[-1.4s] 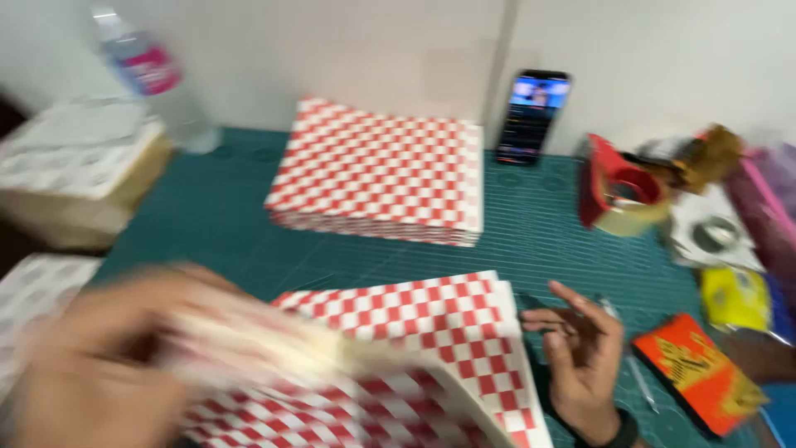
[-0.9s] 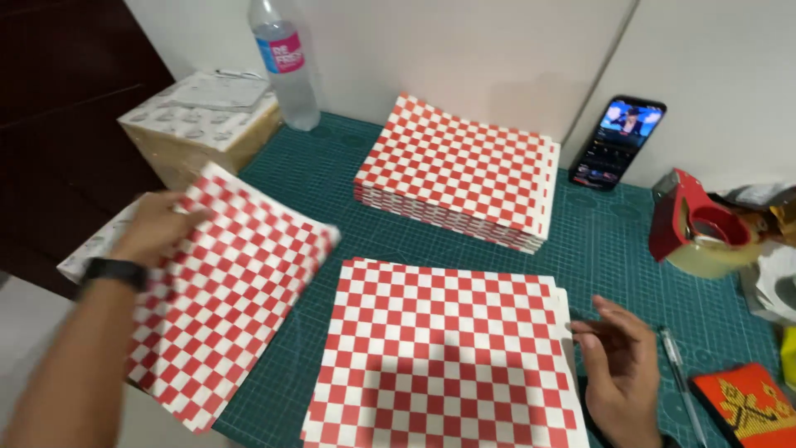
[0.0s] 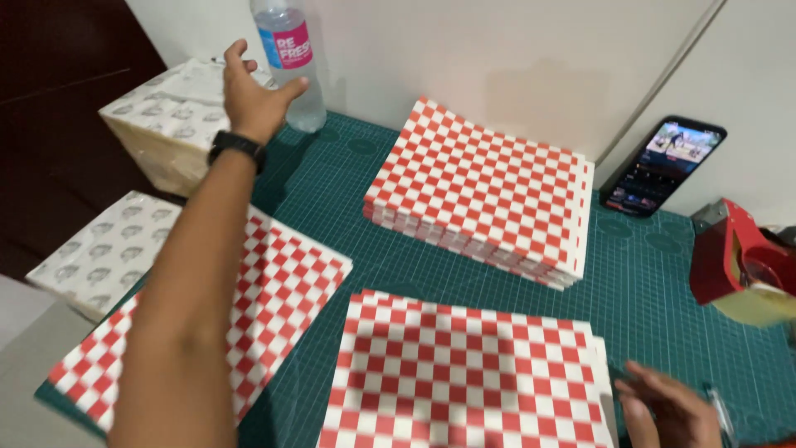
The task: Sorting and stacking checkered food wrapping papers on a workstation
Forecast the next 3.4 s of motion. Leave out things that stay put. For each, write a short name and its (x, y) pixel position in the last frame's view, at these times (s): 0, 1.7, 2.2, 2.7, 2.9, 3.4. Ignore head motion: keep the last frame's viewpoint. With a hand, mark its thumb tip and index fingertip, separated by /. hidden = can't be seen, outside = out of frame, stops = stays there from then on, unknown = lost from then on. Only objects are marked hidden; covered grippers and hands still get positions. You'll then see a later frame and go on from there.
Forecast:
clear plastic water bottle: (291, 60) hidden hidden outside outside outside
right hand: (629, 400)/(640, 371) outside unknown

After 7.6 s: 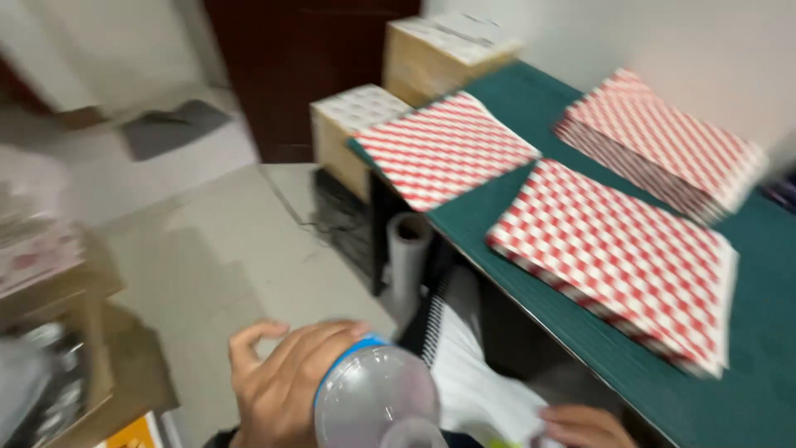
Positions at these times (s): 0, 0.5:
clear plastic water bottle: (373, 398) (432, 416)
left hand: (347, 368)/(356, 332) (395, 390)/(413, 384)
right hand: outside/(547, 426) outside/(461, 442)

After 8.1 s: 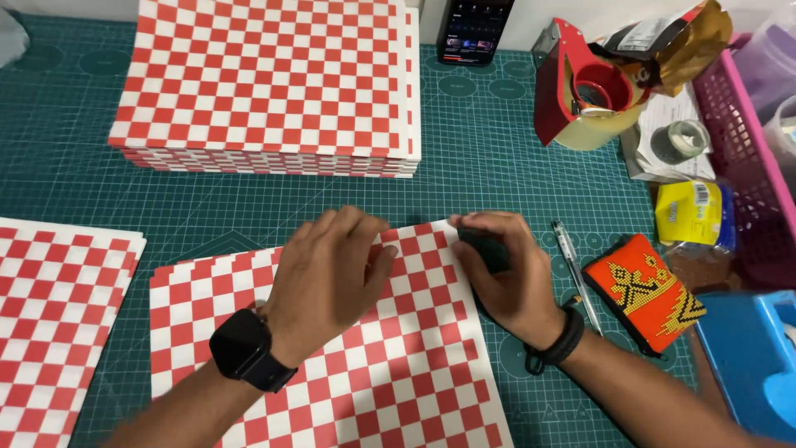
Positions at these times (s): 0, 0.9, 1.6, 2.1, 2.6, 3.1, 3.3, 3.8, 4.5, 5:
loose stack of red checkered papers: (336, 361) (332, 329) (334, 333) (338, 337) stops
left hand: (388, 254)/(382, 234) (375, 248)/(373, 259) (385, 258)/(395, 262) (388, 260)/(393, 259) (389, 265)/(397, 260) (393, 260)/(397, 260) (386, 259)/(394, 258) (384, 259)/(394, 264) stops
right hand: (459, 244)/(466, 221) (454, 250)/(476, 221) (455, 251)/(482, 232) (457, 254)/(478, 238) (461, 263)/(480, 250) (472, 257)/(489, 251) (458, 249)/(477, 231) (451, 250)/(473, 233) (468, 260)/(483, 255) (469, 252)/(490, 244)

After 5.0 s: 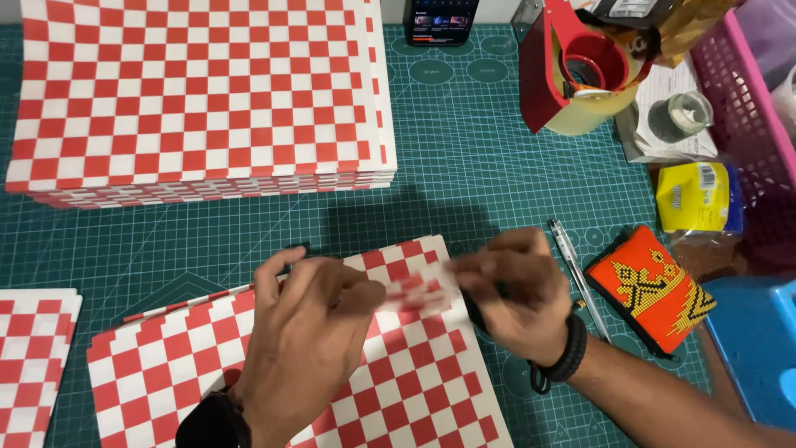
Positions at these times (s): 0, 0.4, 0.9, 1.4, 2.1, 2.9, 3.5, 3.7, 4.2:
left hand: (370, 299)/(371, 302) (369, 299)/(367, 307) (369, 301)/(371, 300) (372, 294)/(372, 293) (373, 300)/(378, 301) (367, 295)/(378, 299) (380, 301)/(392, 287) (369, 297)/(373, 302) (370, 299)/(375, 301)
right hand: (460, 277)/(483, 269) (461, 283)/(484, 272) (462, 277)/(486, 268) (451, 274)/(460, 255) (445, 278)/(469, 261) (442, 268)/(463, 254) (461, 287)/(451, 292) (450, 273)/(461, 262) (458, 269)/(469, 259)

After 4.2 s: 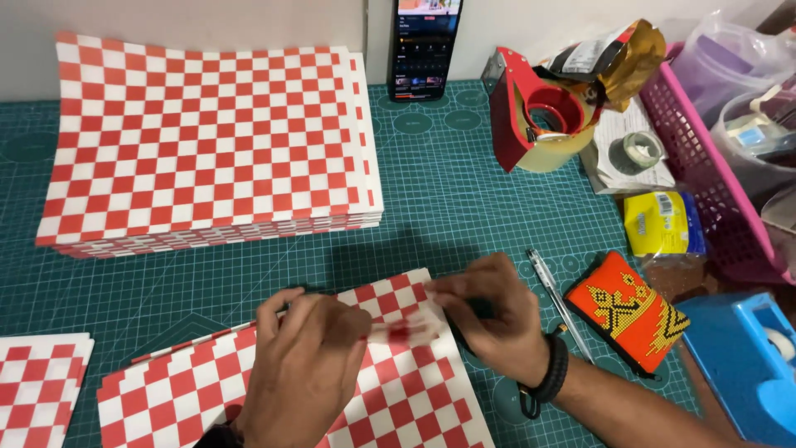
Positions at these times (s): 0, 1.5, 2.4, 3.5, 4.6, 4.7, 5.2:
right hand: (439, 297)/(448, 287) (441, 299)/(447, 289) (432, 301)/(449, 302) (427, 302)/(441, 287) (432, 311)/(448, 303) (446, 311)/(462, 309) (445, 305)/(458, 304)

